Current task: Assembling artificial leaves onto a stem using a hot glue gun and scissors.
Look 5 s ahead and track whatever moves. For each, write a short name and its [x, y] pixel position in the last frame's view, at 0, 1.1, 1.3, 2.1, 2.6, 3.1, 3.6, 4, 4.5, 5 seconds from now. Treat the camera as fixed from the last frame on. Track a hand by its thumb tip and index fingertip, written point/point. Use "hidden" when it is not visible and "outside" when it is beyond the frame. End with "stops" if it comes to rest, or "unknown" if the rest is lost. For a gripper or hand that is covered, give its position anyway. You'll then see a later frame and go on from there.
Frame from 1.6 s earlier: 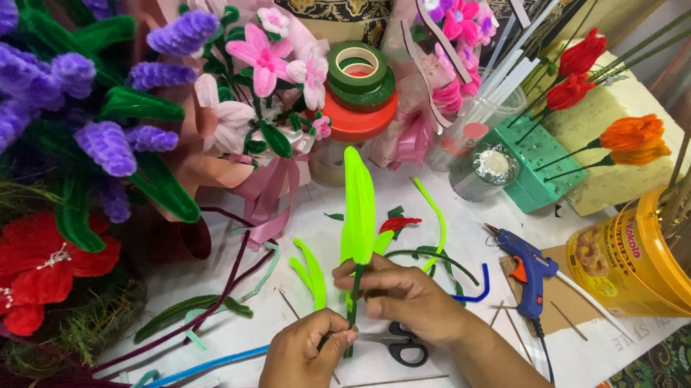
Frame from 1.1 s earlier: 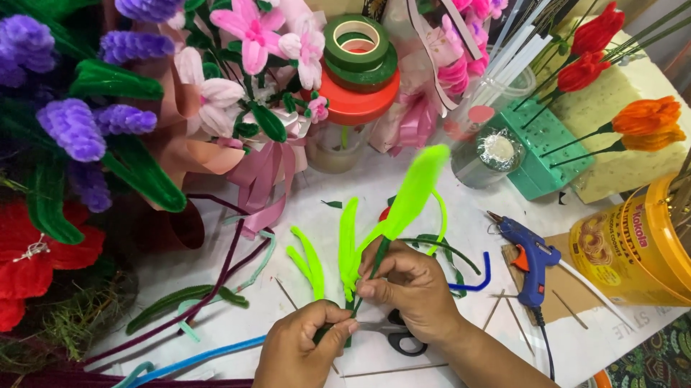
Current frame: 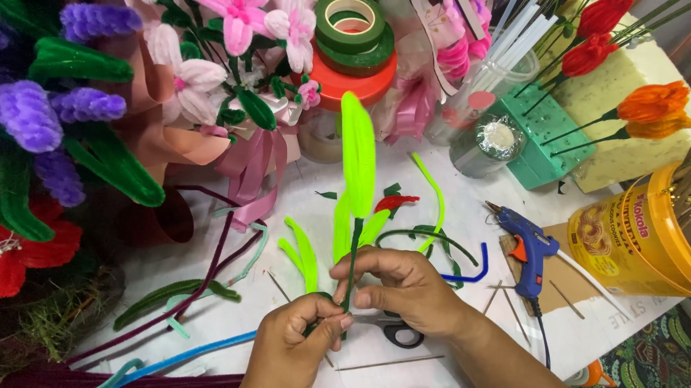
lime green pipe-cleaner leaf on a taped stem: [360, 183] [342, 189] [275, 171] [218, 205] [234, 233] [231, 204] [204, 201] [188, 209] [202, 211] [203, 206]
thin roll of dark green floral tape: [316, 313] [317, 302] [321, 306] [342, 322] [361, 336] [342, 314] [348, 299] stops
black-handled scissors: [393, 328] [393, 328] [393, 328] [393, 328] [393, 328] [389, 322] [413, 335] [435, 319] [402, 307] [387, 337]
left hand: [347, 318]/[344, 327] [345, 325]/[350, 324] [345, 313]/[343, 322] [349, 312]/[351, 316] [371, 311]/[373, 309] [354, 289]/[352, 300] [342, 284]/[345, 287] [345, 291]/[342, 297] [342, 283]/[345, 283] [340, 280]/[341, 282]
right hand: [354, 298]/[335, 274] [327, 304]/[351, 295] [348, 289]/[334, 250] [346, 324]/[336, 282] [377, 320]/[370, 273] [404, 336]/[400, 313] [433, 352]/[426, 328] [440, 344]/[443, 290] [407, 320]/[418, 290] [403, 351]/[397, 325]

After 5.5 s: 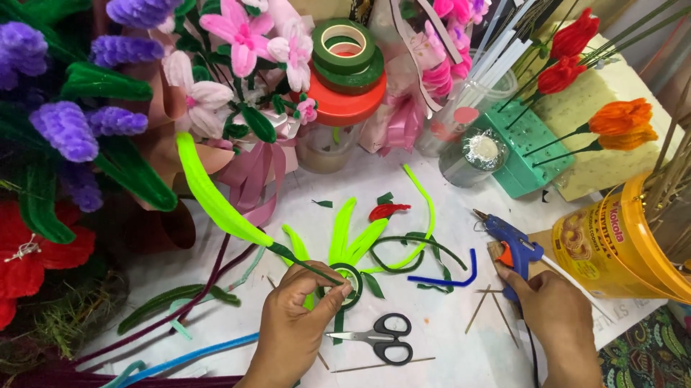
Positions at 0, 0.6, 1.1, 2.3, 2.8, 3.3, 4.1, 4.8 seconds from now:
lime green pipe-cleaner leaf on a taped stem: [225, 214] [225, 223] [226, 215] [228, 219] [228, 218] [231, 221] [228, 219] [242, 220]
blue hot glue gun: [516, 248] [539, 285] [435, 310] [435, 320] [428, 326] [429, 325] [523, 254] [517, 255]
left hand: [345, 288]/[345, 290] [350, 292]/[348, 295] [345, 287]/[345, 295] [348, 290]/[349, 295] [348, 290]/[349, 295] [349, 291]/[349, 296] [350, 293]/[348, 298] [357, 297]/[353, 302]
right hand: [501, 265]/[528, 301] [518, 324]/[505, 297] [437, 330]/[421, 325] [431, 345]/[420, 318] [421, 351]/[416, 317] [420, 353]/[420, 315] [532, 252]/[545, 292] [359, 306]/[369, 304]

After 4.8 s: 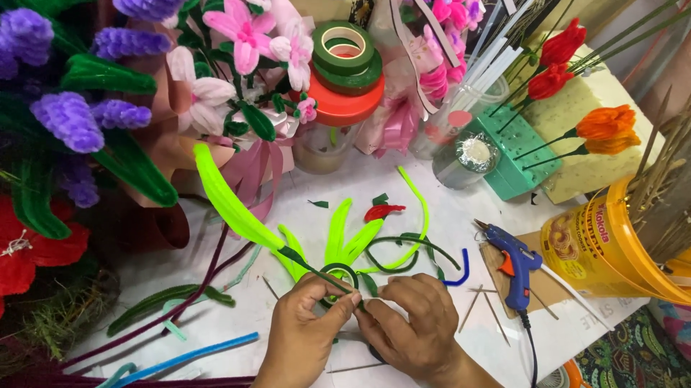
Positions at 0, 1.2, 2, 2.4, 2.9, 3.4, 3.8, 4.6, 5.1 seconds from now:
lime green pipe-cleaner leaf on a taped stem: [242, 219] [289, 222] [295, 204] [281, 206] [304, 207] [359, 200] [407, 215] [416, 250] [404, 245]
left hand: [357, 297]/[352, 302] [380, 324]/[380, 324] [370, 309]/[363, 315] [365, 304]/[365, 309] [366, 306]/[365, 314] [358, 311]/[350, 313] [377, 334]/[364, 312] [366, 308]/[368, 318] [361, 306]/[360, 310]
right hand: [359, 305]/[370, 302] [378, 306]/[387, 299] [370, 318]/[358, 320] [353, 340]/[373, 290] [362, 321]/[355, 334] [403, 291]/[387, 255] [381, 264]/[387, 260] [383, 293]/[375, 286] [371, 289]/[366, 286]

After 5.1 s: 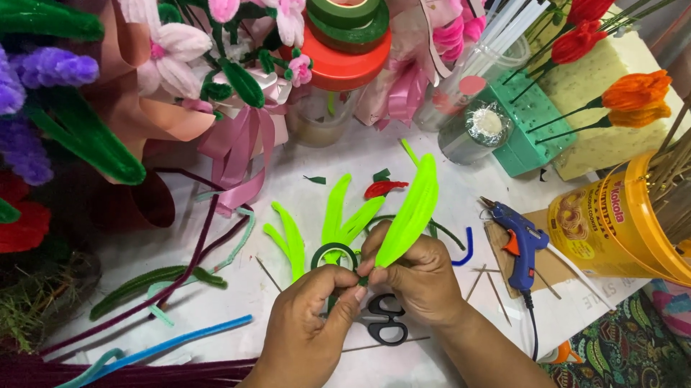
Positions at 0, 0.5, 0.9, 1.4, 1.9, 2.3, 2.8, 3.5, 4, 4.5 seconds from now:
lime green pipe-cleaner leaf on a taped stem: [406, 226] [414, 249] [358, 208] [665, 63] [633, 29] [629, 35] [635, 33] [620, 34] [625, 39] [625, 39]
left hand: [358, 291]/[356, 295] [360, 291]/[358, 292] [345, 278]/[344, 278] [341, 270]/[348, 251] [348, 274]/[355, 256] [350, 275]/[358, 260] [351, 276]/[360, 263] [358, 281]/[369, 270] [348, 270]/[354, 256] [273, 241]/[288, 246]
right hand: [370, 275]/[364, 271] [431, 207]/[409, 232] [359, 305]/[357, 247] [580, 100]/[580, 111] [566, 75]/[565, 79] [540, 78]/[539, 81] [548, 87]/[547, 75] [539, 98]/[530, 88] [511, 104]/[544, 90] [373, 228]/[374, 225]

